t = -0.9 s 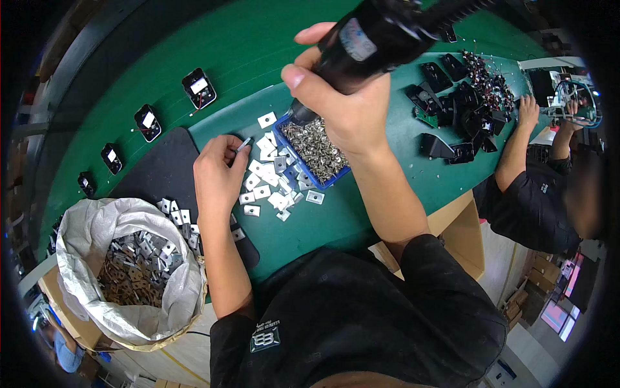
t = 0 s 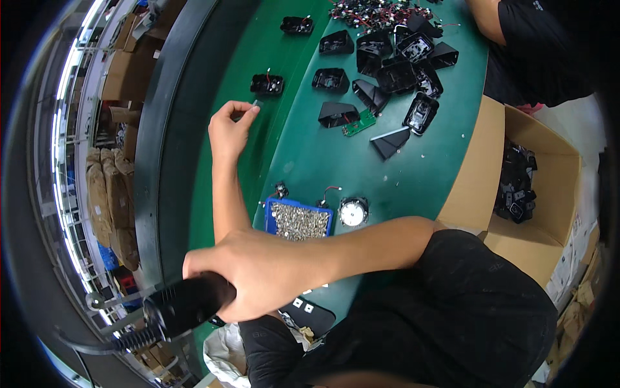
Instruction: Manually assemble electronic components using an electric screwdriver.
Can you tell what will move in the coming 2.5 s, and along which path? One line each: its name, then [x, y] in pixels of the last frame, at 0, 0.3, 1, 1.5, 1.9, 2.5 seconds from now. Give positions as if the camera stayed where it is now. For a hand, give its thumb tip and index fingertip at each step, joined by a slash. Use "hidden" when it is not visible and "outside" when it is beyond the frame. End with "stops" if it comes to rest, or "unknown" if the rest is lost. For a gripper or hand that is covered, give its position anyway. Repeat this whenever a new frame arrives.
black electric screwdriver: [189, 304] [179, 293] [180, 296] [181, 297] [181, 299] [199, 235]
small silver metal plate: [257, 104] [261, 87] [250, 94] [251, 96] [254, 96] [215, 160]
black plastic housing: [267, 84] [267, 84] [267, 84] [267, 84] [262, 89] [204, 175]
left hand: [256, 108]/[250, 109] [259, 90]/[254, 90] [249, 97]/[247, 98] [248, 98]/[247, 100] [252, 100]/[248, 103] [214, 164]/[205, 158]
right hand: [225, 304]/[201, 280] [221, 297]/[193, 267] [220, 296]/[194, 266] [221, 297]/[195, 266] [221, 299]/[196, 267] [220, 260]/[204, 232]

